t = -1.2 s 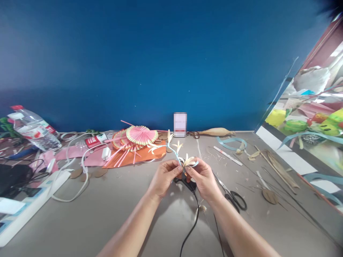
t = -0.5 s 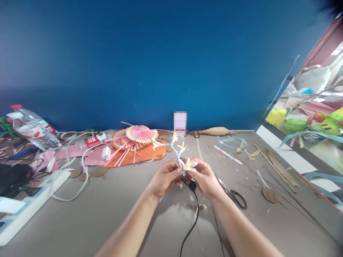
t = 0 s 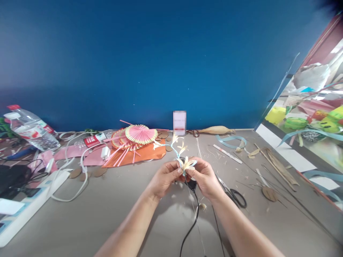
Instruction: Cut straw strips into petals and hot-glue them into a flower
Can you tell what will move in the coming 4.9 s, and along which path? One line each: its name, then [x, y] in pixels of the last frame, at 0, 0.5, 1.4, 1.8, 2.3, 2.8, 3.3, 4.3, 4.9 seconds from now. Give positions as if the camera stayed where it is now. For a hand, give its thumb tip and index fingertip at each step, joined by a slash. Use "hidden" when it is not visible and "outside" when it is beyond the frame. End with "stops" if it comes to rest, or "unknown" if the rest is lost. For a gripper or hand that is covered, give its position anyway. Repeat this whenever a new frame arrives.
straw flower sprig with blue-wrapped stem: [180, 160] [179, 160] [182, 160] [180, 158] [179, 158] [177, 158] [175, 157] [184, 151] [185, 153]
left hand: [184, 169]/[185, 173] [183, 168]/[184, 172] [184, 166]/[182, 169] [182, 163]/[181, 166] [182, 164]/[181, 167] [181, 162]/[180, 166] [178, 160]/[178, 162] [185, 159]/[186, 155] [190, 157]/[190, 162]
right hand: [186, 168]/[186, 168] [186, 166]/[187, 169] [187, 169]/[187, 164] [194, 162]/[190, 170] [186, 166]/[186, 166] [188, 162]/[188, 164] [184, 167]/[186, 167] [193, 163]/[195, 166] [193, 165]/[196, 169]

